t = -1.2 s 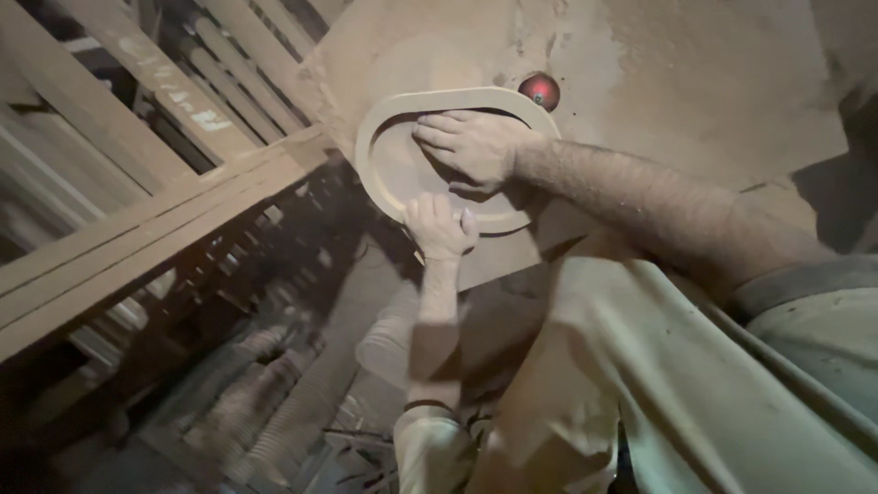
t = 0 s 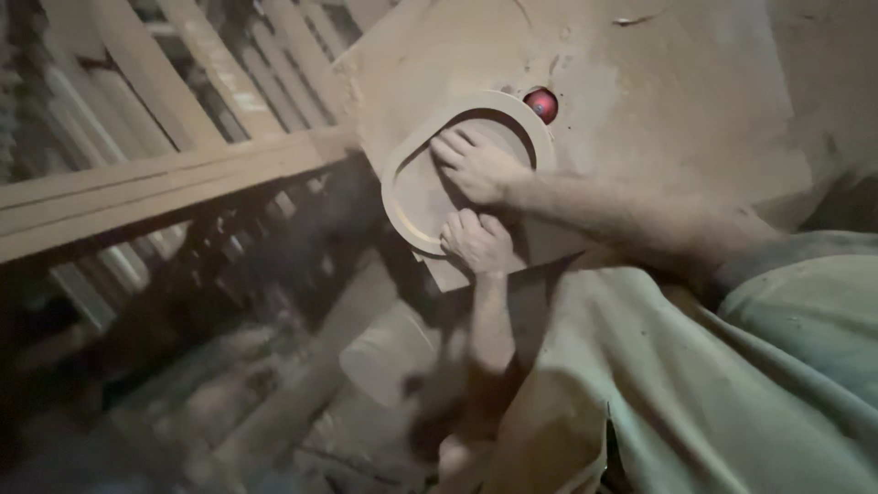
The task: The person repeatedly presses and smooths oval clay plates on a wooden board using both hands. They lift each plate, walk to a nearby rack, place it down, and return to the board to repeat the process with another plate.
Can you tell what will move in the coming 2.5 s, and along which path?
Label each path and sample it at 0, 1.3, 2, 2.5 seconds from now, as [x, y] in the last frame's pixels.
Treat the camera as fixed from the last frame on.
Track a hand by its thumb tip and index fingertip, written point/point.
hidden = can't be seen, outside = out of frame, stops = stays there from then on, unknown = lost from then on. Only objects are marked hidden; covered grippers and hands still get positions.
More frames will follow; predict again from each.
oval tan rimmed plate: [466, 173] [492, 182] [503, 192] [509, 194]
left hand: [482, 212]/[477, 222] [461, 217]/[444, 163] [488, 235]/[455, 195] [503, 239]/[463, 206]
right hand: [454, 183]/[440, 155] [467, 201]/[473, 134] [486, 218]/[466, 157] [499, 222]/[467, 163]

